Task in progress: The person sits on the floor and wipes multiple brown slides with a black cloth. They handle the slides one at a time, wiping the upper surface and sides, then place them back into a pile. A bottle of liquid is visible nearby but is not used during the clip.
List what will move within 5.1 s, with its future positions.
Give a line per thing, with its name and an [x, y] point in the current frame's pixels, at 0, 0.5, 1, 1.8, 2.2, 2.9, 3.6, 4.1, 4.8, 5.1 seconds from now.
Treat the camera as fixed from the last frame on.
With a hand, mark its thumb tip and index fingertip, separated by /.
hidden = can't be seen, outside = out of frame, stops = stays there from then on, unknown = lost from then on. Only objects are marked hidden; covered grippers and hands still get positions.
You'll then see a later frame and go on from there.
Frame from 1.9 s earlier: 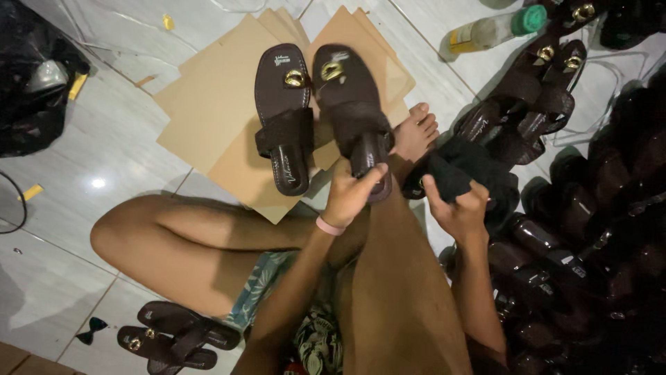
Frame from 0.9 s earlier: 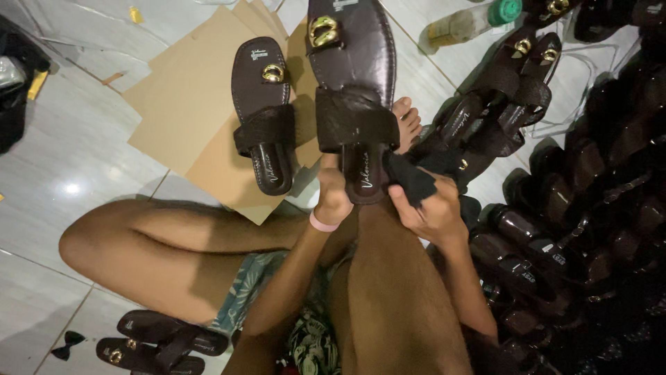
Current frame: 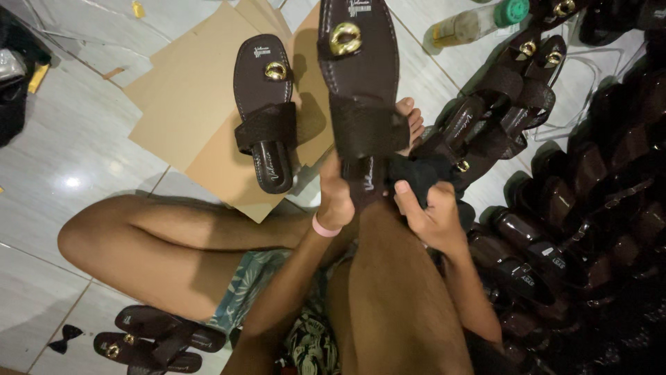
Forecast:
brown slide with gold toe ring: [265, 111] [265, 111] [265, 111] [361, 50] [375, 56] [376, 67] [396, 77] [397, 85] [240, 90] [241, 89]
brown slide with gold toe ring: [364, 96] [390, 73] [338, 52] [321, 45] [308, 40] stops
black cloth: [421, 177] [409, 165] [426, 144] [432, 153] [421, 149] [419, 152] [392, 156] [400, 151] [417, 143] [398, 143]
left hand: [326, 184]/[358, 138] [337, 168]/[369, 112] [335, 135]/[321, 106] [388, 137]/[331, 98] [390, 154]/[326, 95] [387, 154]/[328, 92] [374, 158]/[337, 103] [369, 161]/[327, 99] [281, 148]/[213, 129] [338, 155]/[290, 128]
right hand: [397, 186]/[401, 206] [384, 179]/[390, 169] [407, 146]/[411, 131] [411, 155]/[423, 140] [395, 158]/[399, 151] [403, 158]/[401, 172] [379, 164]/[389, 156] [380, 154]/[405, 155] [405, 132]/[405, 131] [377, 150]/[392, 149]

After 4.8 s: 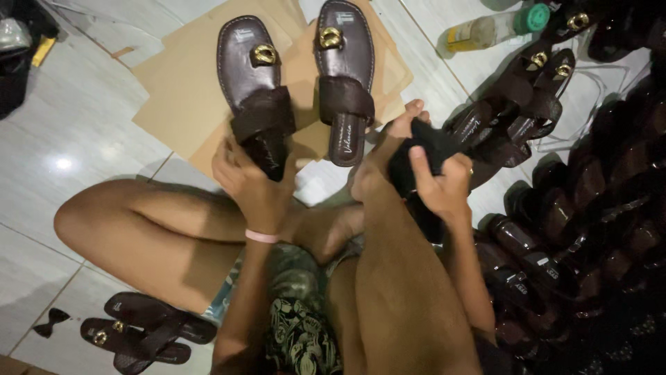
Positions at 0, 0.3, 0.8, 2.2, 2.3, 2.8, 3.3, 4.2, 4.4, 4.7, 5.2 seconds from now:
brown slide with gold toe ring: [256, 96] [257, 95] [257, 95] [207, 73] [120, 139] hidden hidden hidden hidden [54, 328] [54, 328]
brown slide with gold toe ring: [346, 82] [346, 82] [342, 75] [261, 84] [182, 152] hidden hidden hidden hidden [97, 295] [97, 295]
brown slide with gold toe ring: [504, 96] [504, 96] [504, 96] [504, 96] [504, 96] [504, 96] [504, 96] outside [233, 8] outside outside
brown slide with gold toe ring: hidden hidden hidden [447, 121] [447, 121] [447, 121] [447, 121] [218, 114] [231, 129] [215, 125] [159, 36]
black cloth: [427, 161] [407, 158] [400, 152] [424, 138] [436, 153] [482, 166] [464, 212] [466, 116] [446, 97] [457, 90] [458, 87]
left hand: [292, 155]/[227, 133] [347, 166]/[304, 138] [359, 158]/[331, 135] [253, 104]/[220, 97] [194, 145]/[153, 139] [152, 170]/[76, 141] [437, 110]/[426, 59] [212, 63]/[199, 15] [218, 82]/[206, 54] [200, 105]/[178, 70] [171, 82]/[128, 55]
right hand: [416, 150]/[416, 148] [385, 163]/[400, 163] [367, 157]/[390, 163] [429, 108]/[424, 111] [466, 124]/[459, 142] [545, 158]/[544, 167] [513, 230]/[507, 222] [501, 54]/[509, 52] outside outside outside

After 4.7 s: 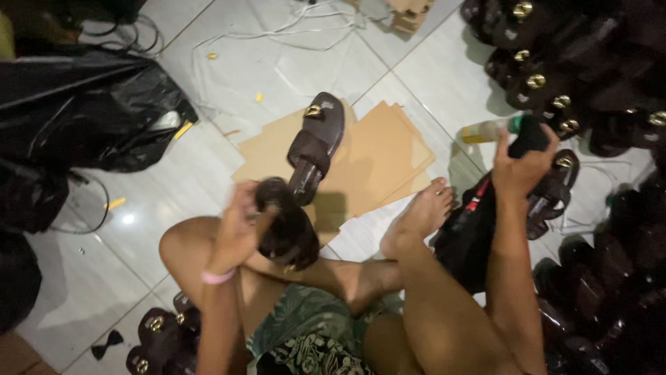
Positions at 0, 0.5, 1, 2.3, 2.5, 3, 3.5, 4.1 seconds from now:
brown slide with gold toe ring: [315, 146] [315, 146] [315, 146] [333, 194] [330, 195] [363, 179] [385, 171] [415, 174]
brown slide with gold toe ring: [284, 226] [254, 159] [294, 155] [297, 183] [294, 182] [295, 193] stops
black cloth: [479, 208] [478, 207] [482, 214] [488, 226] [487, 224] [474, 220] [460, 245] [450, 250]
plastic bottle with green cap: [491, 131] [491, 131] [491, 131] [548, 164] [518, 159] [486, 147] stops
left hand: [275, 209]/[265, 185] [254, 188]/[229, 168] [289, 201]/[269, 182] [327, 209]/[308, 206] [319, 209]/[310, 187] [369, 219]/[332, 186] [397, 221]/[366, 196] [359, 236]/[391, 201]
right hand: [500, 130]/[529, 125] [505, 117]/[521, 115] [508, 120]/[528, 120] [598, 168]/[576, 161] [588, 162]/[573, 162] [511, 134]/[517, 144] [475, 209]/[481, 209] [420, 252]/[436, 263]

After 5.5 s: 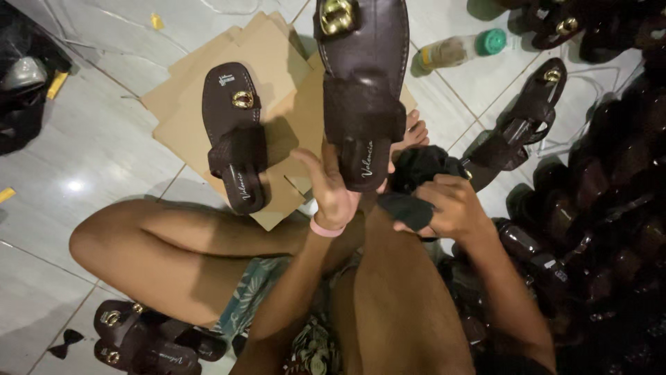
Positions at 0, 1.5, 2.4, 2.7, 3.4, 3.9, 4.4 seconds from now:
brown slide with gold toe ring: [364, 89] [375, 122] [332, 126] [334, 120] [343, 125] stops
black cloth: [418, 187] [430, 169] [423, 165] [431, 155] [434, 153] stops
left hand: [295, 154]/[351, 129] [295, 172]/[352, 151] [326, 167]/[307, 149] [347, 185]/[326, 146] [351, 180]/[355, 140] stops
right hand: [390, 225]/[413, 205] [417, 159]/[452, 147] [393, 144]/[411, 142] [385, 146]/[394, 138] [391, 156]/[396, 143] [392, 151]/[398, 144] [391, 163]/[396, 153]

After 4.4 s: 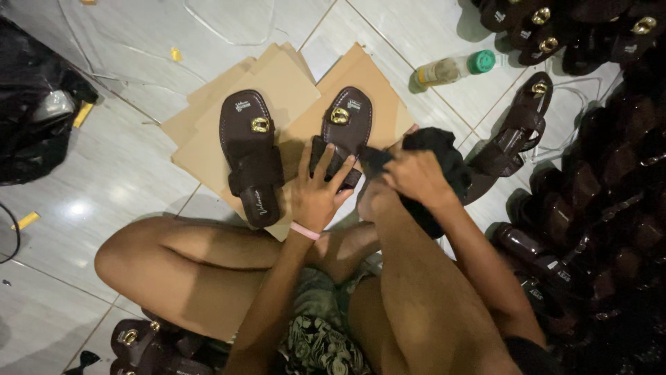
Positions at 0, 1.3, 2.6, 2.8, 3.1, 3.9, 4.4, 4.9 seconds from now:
brown slide with gold toe ring: [340, 146] [344, 144] [345, 141] [344, 141] [344, 141] [321, 96] stops
brown slide with gold toe ring: [252, 157] [252, 157] [252, 157] [252, 157] [252, 157] [248, 159] [280, 116] [298, 109]
black cloth: [429, 167] [432, 165] [431, 162] [429, 163] [429, 162] [432, 157] [417, 162] [415, 165]
left hand: [350, 195]/[352, 160] [353, 195]/[356, 161] [352, 190]/[356, 156] [352, 191]/[355, 156] [352, 190]/[354, 157] [278, 186]/[238, 165] [297, 144]/[284, 126] [319, 148]/[291, 107]
right hand: [385, 178]/[390, 169] [385, 181]/[391, 174] [389, 167]/[395, 158] [386, 167]/[389, 159] [389, 154]/[393, 147] [415, 157]/[419, 155] [389, 174]/[385, 159] [399, 173]/[401, 165]

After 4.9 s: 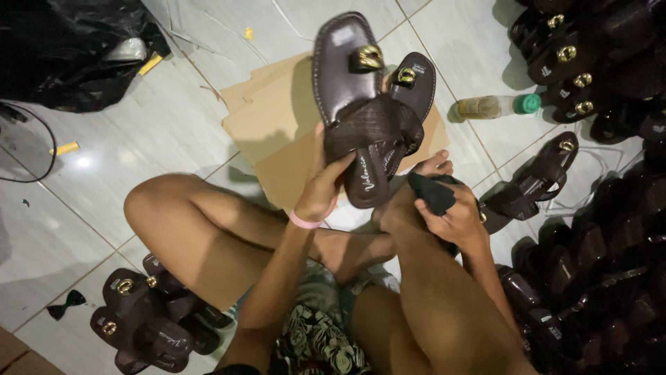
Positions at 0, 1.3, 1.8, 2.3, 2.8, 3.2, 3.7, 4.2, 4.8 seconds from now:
brown slide with gold toe ring: [362, 112] [372, 122] [378, 126] [381, 122] [391, 132] [394, 129] [382, 133] [392, 141] [392, 150]
black cloth: [435, 196] [416, 202] [417, 199] [409, 198] [411, 202] [411, 195] [414, 200] [411, 201] [449, 209]
left hand: [349, 158]/[333, 115] [341, 167]/[363, 143] [325, 165]/[357, 147] [331, 167]/[360, 135] [332, 174]/[365, 142] [344, 176]/[369, 141] [329, 182]/[367, 144] [331, 185]/[378, 147] [346, 176]/[373, 154]
right hand: [418, 199]/[421, 192] [387, 214]/[395, 200] [388, 211]/[396, 199] [391, 219]/[395, 201] [389, 225]/[384, 206] [388, 210]/[393, 197] [394, 224]/[398, 209] [385, 218]/[398, 207] [441, 218]/[457, 204]

